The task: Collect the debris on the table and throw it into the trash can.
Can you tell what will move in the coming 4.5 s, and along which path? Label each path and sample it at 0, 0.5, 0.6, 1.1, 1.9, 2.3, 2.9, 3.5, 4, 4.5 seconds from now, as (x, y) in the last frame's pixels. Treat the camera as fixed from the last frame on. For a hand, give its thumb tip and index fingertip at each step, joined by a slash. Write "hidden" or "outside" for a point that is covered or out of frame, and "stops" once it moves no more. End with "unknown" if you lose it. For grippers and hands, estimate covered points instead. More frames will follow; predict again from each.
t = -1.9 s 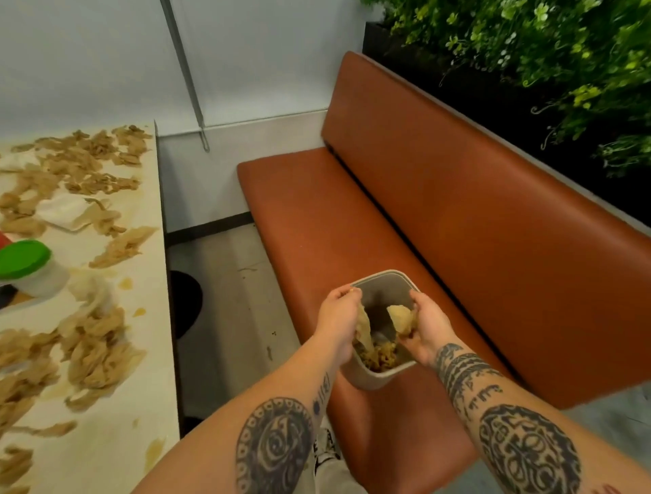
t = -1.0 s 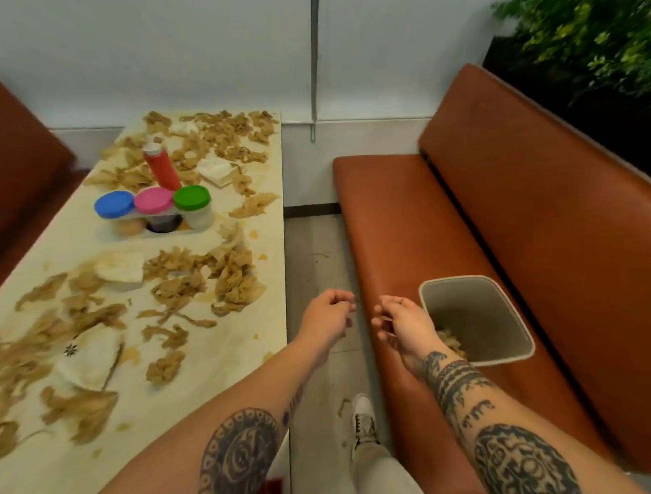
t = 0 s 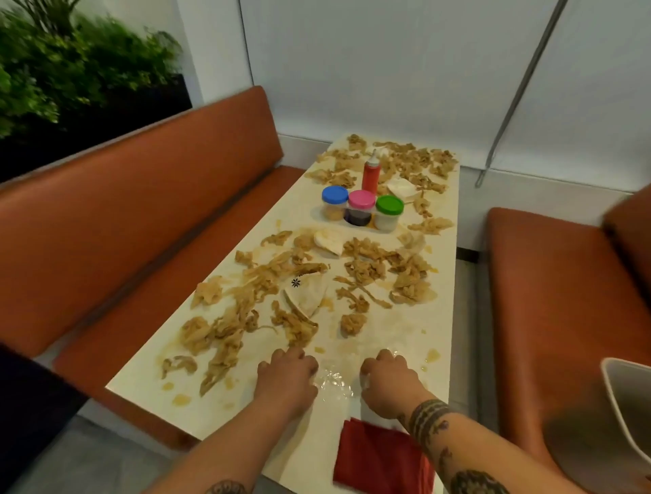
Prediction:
small brown paper wad: (353, 324) (344, 327) (343, 330) (337, 336) (337, 343) hidden hidden hidden hidden (319, 330)
crumpled brown paper piece: (295, 326) (295, 326) (295, 326) (298, 326) (272, 333) (256, 356) (222, 409) (219, 406) (216, 403) (230, 334)
left hand: (314, 384)/(316, 366) (308, 367)/(310, 358) (301, 352)/(306, 346) (306, 335)/(303, 321) (242, 300)/(257, 306) (239, 324)/(243, 323) (201, 354)/(206, 357) (205, 363)/(197, 355) (210, 336)/(215, 343) (222, 307)/(229, 308)
right hand: (369, 384)/(365, 372) (343, 322)/(348, 327) (342, 324)/(349, 335) (339, 327)/(342, 322) (333, 313)/(329, 332) (306, 334)/(304, 338) (280, 333)/(287, 337) (256, 332)/(264, 335) (274, 300)/(277, 310) (307, 311)/(307, 306)

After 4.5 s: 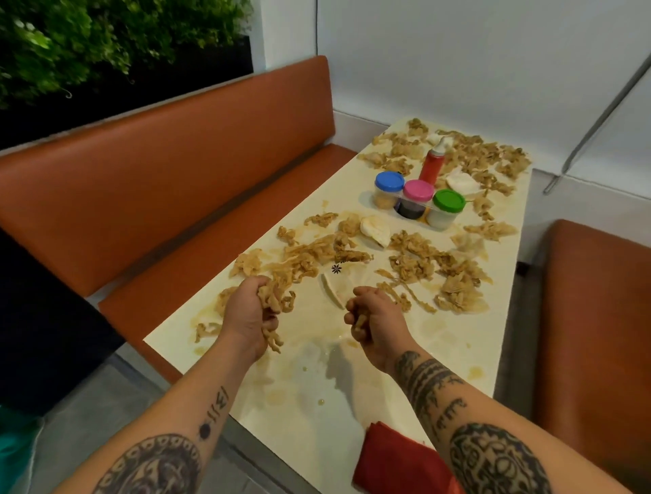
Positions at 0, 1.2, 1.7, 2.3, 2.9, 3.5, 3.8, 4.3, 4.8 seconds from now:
white napkin with black logo: (346, 281) (346, 281) (346, 281) (346, 281) (346, 281) (346, 281) (345, 280) (349, 297) (337, 308)
small brown paper wad: (360, 324) outside hidden hidden hidden hidden hidden hidden hidden
crumpled brown paper piece: (271, 311) outside outside hidden hidden hidden hidden hidden hidden
ragged brown paper clump: (254, 335) (254, 335) (254, 335) (254, 335) (254, 335) (254, 335) (254, 331) (253, 326) (252, 320)
left hand: (268, 282)/(275, 285) outside outside outside (464, 316)/(472, 318) (312, 311)/(320, 306) (273, 304)/(279, 300) (270, 298)/(270, 286) (240, 264)/(251, 267)
right hand: (354, 303)/(354, 297) outside outside outside (530, 359)/(523, 352) (363, 287)/(380, 283) (344, 270)/(369, 262) (345, 292)/(366, 281) (337, 298)/(353, 288)

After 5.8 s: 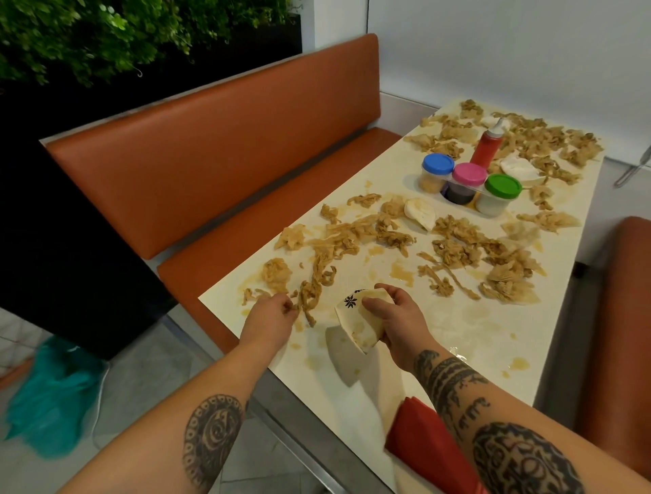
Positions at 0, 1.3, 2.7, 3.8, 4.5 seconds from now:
white napkin with black logo: (361, 317) (349, 314) outside hidden hidden
ragged brown paper clump: (291, 305) hidden outside hidden hidden
left hand: (295, 308)/(290, 307) (276, 293)/(258, 289) outside outside (404, 296)/(411, 296)
right hand: (363, 300)/(373, 288) (352, 298)/(360, 286) outside outside (485, 326)/(487, 314)

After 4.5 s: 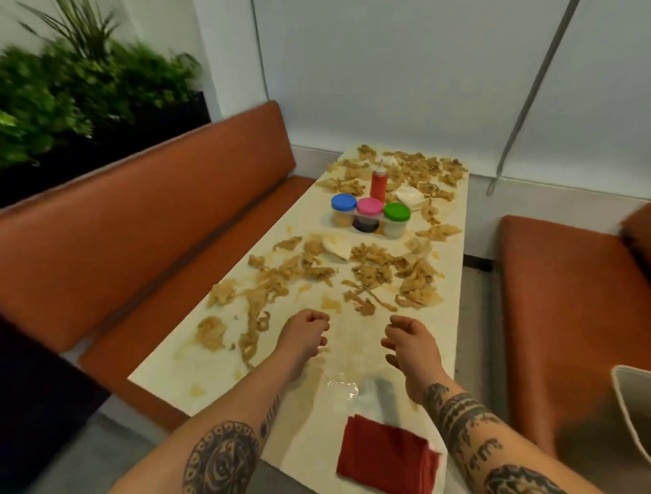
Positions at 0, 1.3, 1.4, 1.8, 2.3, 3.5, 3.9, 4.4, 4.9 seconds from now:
twisted brown paper strip: (250, 336) (265, 315) (269, 319) (303, 320) (288, 324) (300, 319) (299, 321) (306, 316) (314, 312)
round tan paper wad: (211, 332) (211, 332) (211, 332) (210, 327) (209, 321) (229, 340) (219, 340) (224, 331) (227, 322)
left hand: (323, 323)/(329, 321) (269, 312)/(266, 313) (275, 318)/(270, 313) (227, 316)/(225, 310) (208, 319)/(209, 315) (239, 330)/(238, 335) (227, 337)/(220, 337) (217, 326)/(222, 319) (232, 313)/(232, 314)
right hand: (389, 331)/(390, 320) (281, 292)/(258, 312) (281, 293)/(263, 312) (303, 298)/(294, 313) (282, 304)/(279, 310) (290, 309)/(289, 312) (288, 308)/(283, 308) (251, 298)/(257, 288) (267, 294)/(269, 302)

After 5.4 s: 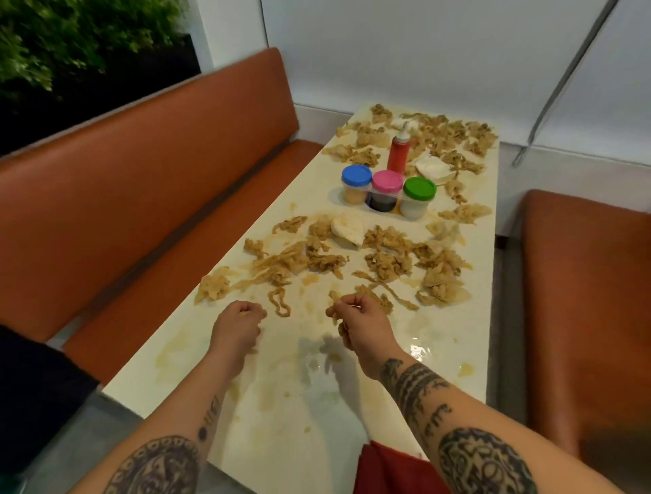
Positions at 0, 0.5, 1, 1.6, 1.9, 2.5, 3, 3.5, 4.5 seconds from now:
twisted brown paper strip: (337, 309) (481, 333) outside hidden hidden hidden hidden hidden hidden
round tan paper wad: (289, 318) (382, 325) outside hidden hidden hidden hidden hidden hidden
crumpled tan paper wad: (214, 285) (214, 285) (214, 285) (214, 285) (214, 285) (214, 285) (214, 285) (221, 276) (199, 305)
left hand: (254, 306)/(260, 310) (382, 299)/(383, 302) outside outside outside (505, 340)/(516, 343) (262, 311)/(269, 308) (223, 284)/(216, 265) (215, 290)/(212, 303)
right hand: (339, 302)/(338, 305) (490, 308)/(482, 322) outside outside outside (561, 358)/(554, 347) (354, 341)/(347, 330) (313, 316)/(305, 309) (265, 260)/(271, 270)

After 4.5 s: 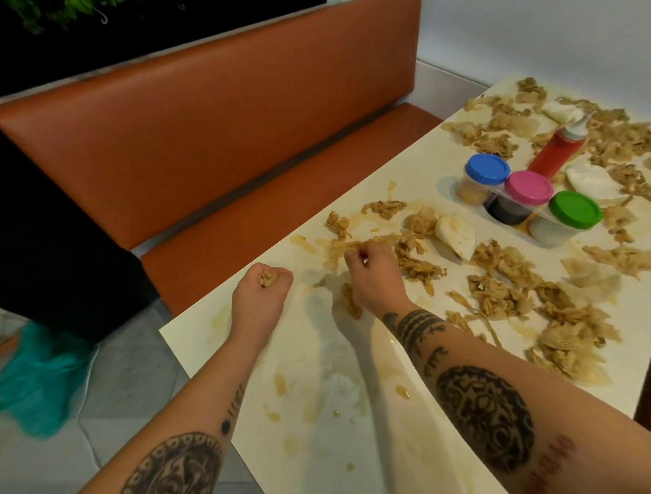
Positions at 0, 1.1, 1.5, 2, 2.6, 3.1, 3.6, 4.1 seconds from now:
crumpled tan paper wad: (267, 277) (379, 292) (385, 296) (393, 301) (468, 327) outside outside hidden
looped brown paper strip: (351, 300) (351, 300) (375, 307) (406, 314) (477, 349) outside hidden hidden
forked brown paper scrap: (460, 322) (468, 330) (458, 320) (460, 317) (583, 381) outside outside hidden
left hand: (288, 268)/(281, 281) (393, 302)/(394, 295) (418, 335)/(412, 336) (409, 295)/(408, 306) (503, 337)/(495, 343) outside outside outside
right hand: (350, 249)/(354, 264) (500, 339)/(510, 350) (462, 338)/(481, 329) (481, 328)/(482, 343) (625, 394)/(633, 414) outside outside outside

